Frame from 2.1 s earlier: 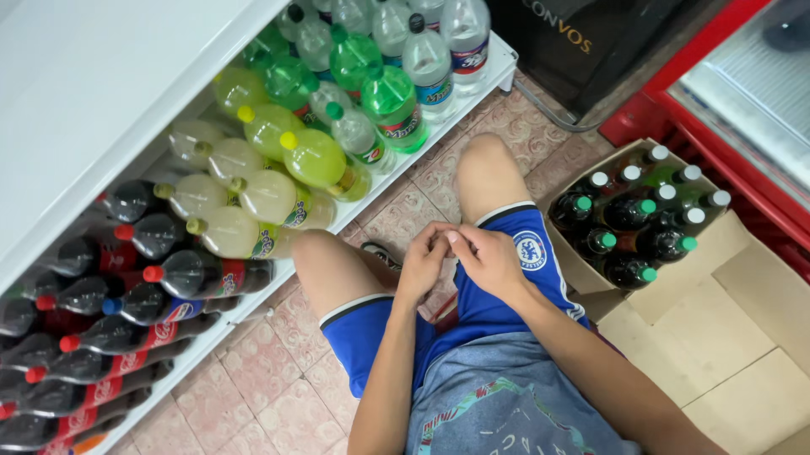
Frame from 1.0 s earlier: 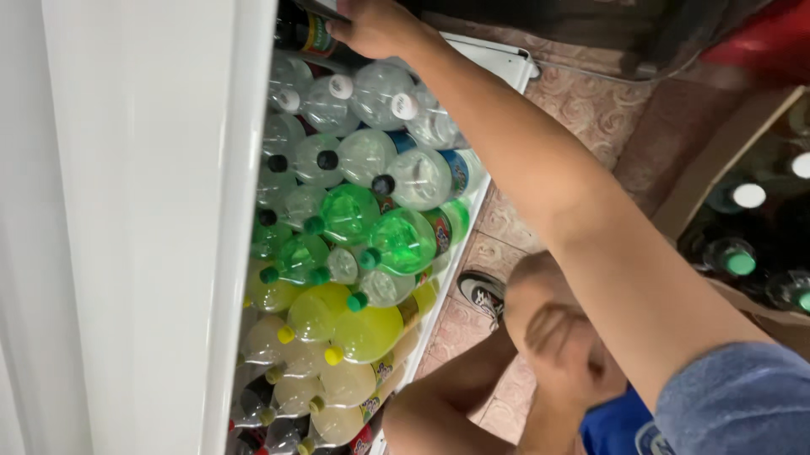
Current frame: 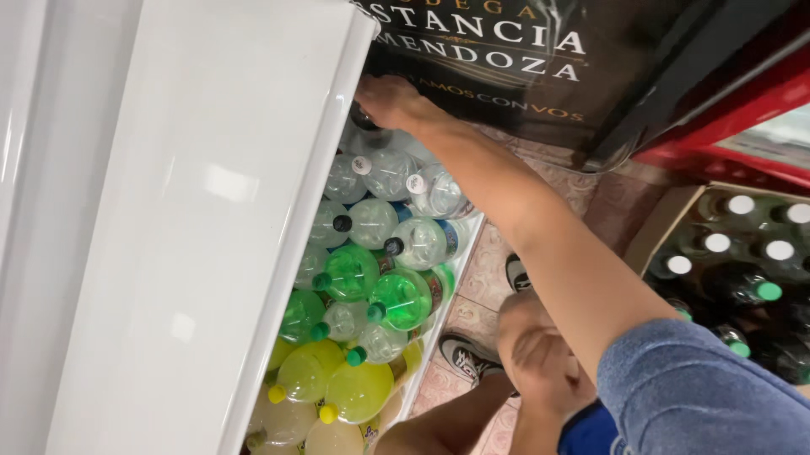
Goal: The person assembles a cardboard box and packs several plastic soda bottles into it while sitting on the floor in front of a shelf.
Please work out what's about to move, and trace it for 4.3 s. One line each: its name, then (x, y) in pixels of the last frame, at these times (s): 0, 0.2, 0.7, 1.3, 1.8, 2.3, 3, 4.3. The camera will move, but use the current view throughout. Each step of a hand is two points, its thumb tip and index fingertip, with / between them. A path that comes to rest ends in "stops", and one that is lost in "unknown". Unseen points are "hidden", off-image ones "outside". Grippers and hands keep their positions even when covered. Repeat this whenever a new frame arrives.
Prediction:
dark Terma bottle with green cap: (368, 118) (398, 150) (535, 227) outside outside outside (793, 336) (770, 316)
left hand: (591, 367)/(573, 369) (576, 363)/(574, 367) (566, 351)/(561, 368) outside/(727, 360) outside outside/(773, 441) (665, 419)/(666, 416) (665, 418)/(666, 420)
right hand: (369, 115)/(365, 114) (388, 134)/(386, 112) (512, 171)/(518, 149) outside outside outside (752, 298)/outside (732, 294)/outside

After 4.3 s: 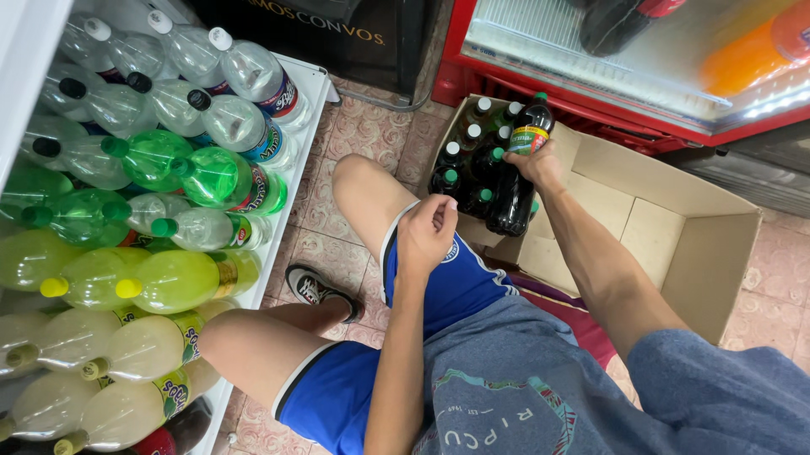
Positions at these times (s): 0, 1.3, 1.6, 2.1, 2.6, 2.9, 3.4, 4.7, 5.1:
dark Terma bottle with green cap: (519, 167) (518, 185) stops
clear soda bottle with white cap: (259, 78) (259, 78) (259, 78) (259, 78) (259, 78) (259, 78) (259, 78) (350, 97) (352, 99)
left hand: (452, 209)/(455, 214) (391, 218)/(407, 216) (364, 270)/(378, 264) (348, 306)/(348, 296) (364, 299)/(370, 291) (367, 296)/(370, 288) (283, 266)/(293, 263) (311, 220)/(315, 225) (319, 212)/(321, 214)
right hand: (500, 161)/(545, 151) (397, 243)/(413, 255) (381, 255)/(400, 263) (346, 299)/(362, 304) (358, 289)/(374, 299) (366, 272)/(382, 286) (291, 71)/(291, 52) (341, 72)/(347, 54) (358, 88)/(362, 69)

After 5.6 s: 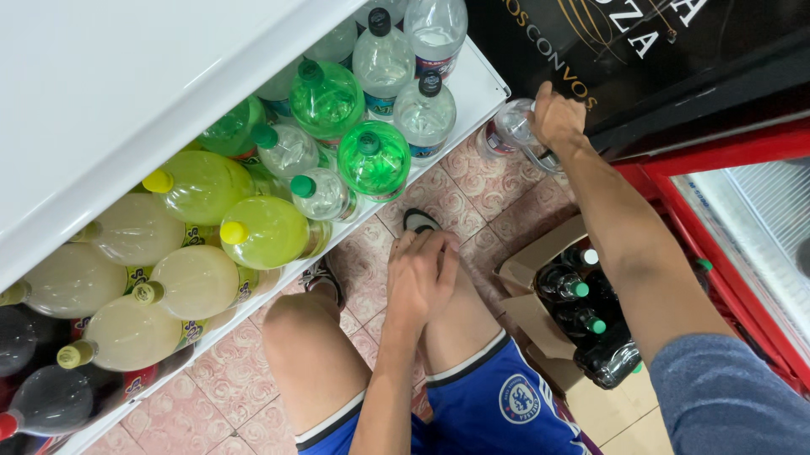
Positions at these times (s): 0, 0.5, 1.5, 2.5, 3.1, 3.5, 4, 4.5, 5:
clear soda bottle with white cap: (434, 30) (434, 30) (434, 30) (429, 47) (488, 98) (511, 175) (503, 197) stops
left hand: (454, 250)/(455, 255) (451, 250)/(457, 251) (441, 264)/(449, 256) outside (508, 72)/(483, 62) (526, 149)/(503, 142) (519, 202)/(497, 192) (513, 200)/(495, 187) (425, 242)/(417, 242)
right hand: (527, 121)/(548, 94) (533, 114)/(551, 103) (519, 320)/(518, 304) (475, 291)/(489, 296) (470, 288)/(491, 293) (470, 287)/(491, 292) (484, 284)/(504, 290) (483, 286)/(506, 293) (521, 215)/(529, 216)

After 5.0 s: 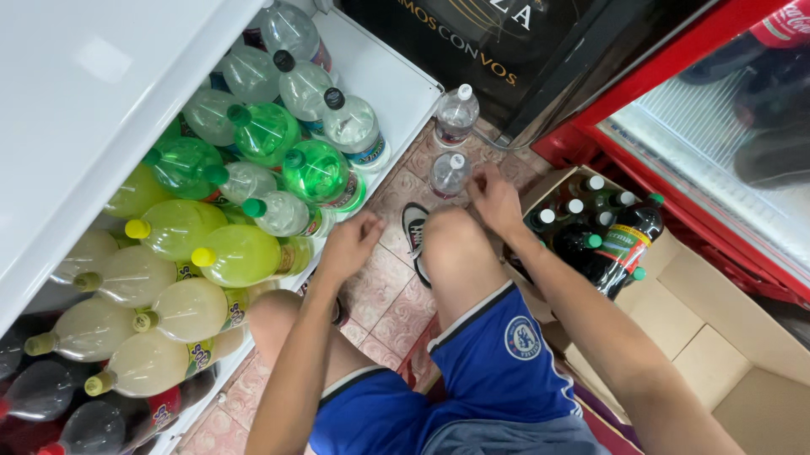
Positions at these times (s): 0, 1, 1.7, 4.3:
clear soda bottle with white cap: (449, 174) (481, 144) (483, 144) (460, 152)
clear soda bottle with white cap: (294, 34) (294, 34) (294, 34) (329, 61)
left hand: (387, 228)/(383, 230) (365, 216)/(363, 223) (378, 221)/(375, 225) (361, 209)/(357, 215)
right hand: (469, 185)/(478, 185) (489, 138)/(509, 120) (483, 139)/(511, 132) (325, 30)/(333, 17)

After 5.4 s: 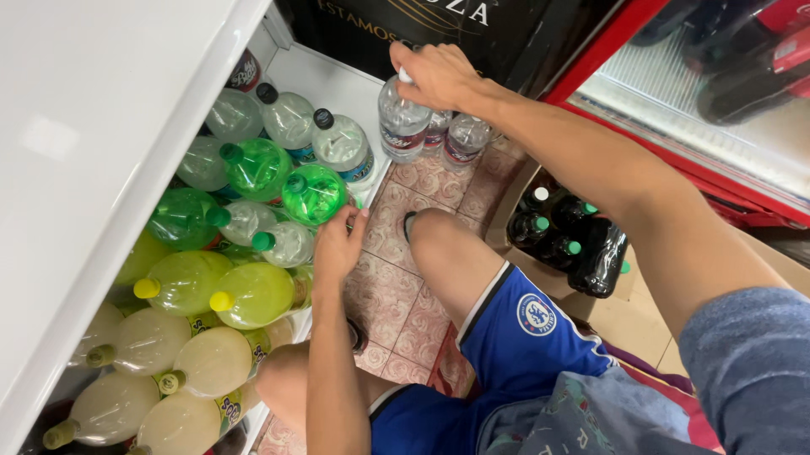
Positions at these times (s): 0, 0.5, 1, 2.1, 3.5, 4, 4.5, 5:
clear soda bottle with white cap: (404, 118) (470, 168) (501, 167) (530, 144) (534, 135) stops
clear soda bottle with white cap: (243, 71) (243, 71) (243, 71) (243, 71) (243, 71) (279, 75) (319, 80) (362, 85)
left hand: (366, 219)/(363, 228) (366, 219)/(365, 228) (368, 222)/(367, 232) (380, 224)/(379, 235) (361, 221)/(359, 231) (367, 217)/(364, 224) (379, 204)/(379, 209) (362, 245)/(362, 253)
right hand: (401, 90)/(406, 74) (480, 160)/(483, 144) (513, 164)/(523, 148) (540, 130)/(570, 126) (345, 94)/(341, 99) unknown

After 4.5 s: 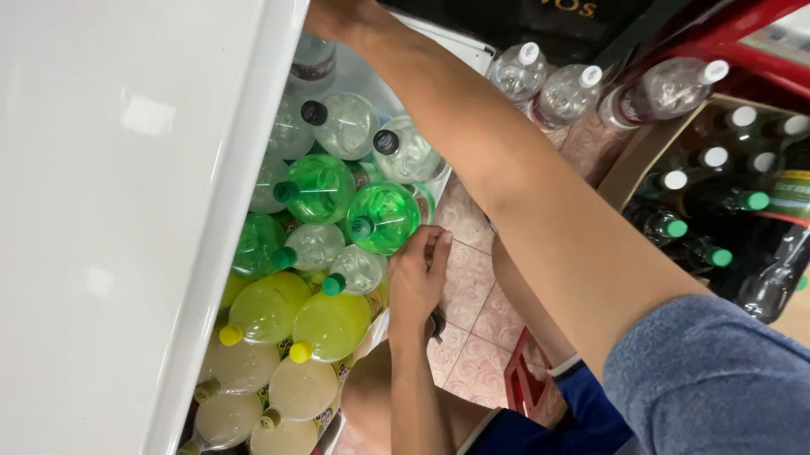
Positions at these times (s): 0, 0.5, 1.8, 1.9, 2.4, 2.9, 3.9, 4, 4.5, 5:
clear soda bottle with white cap: (363, 105) (418, 113) (607, 163) (609, 162) (609, 155) (618, 159) (619, 286) stops
left hand: (447, 243)/(447, 245) (430, 294)/(430, 295) (412, 300)/(420, 306) (413, 299)/(421, 306) (421, 295)/(426, 305) (422, 295)/(426, 302) (417, 392)/(420, 382) (422, 427)/(426, 414) outside outside

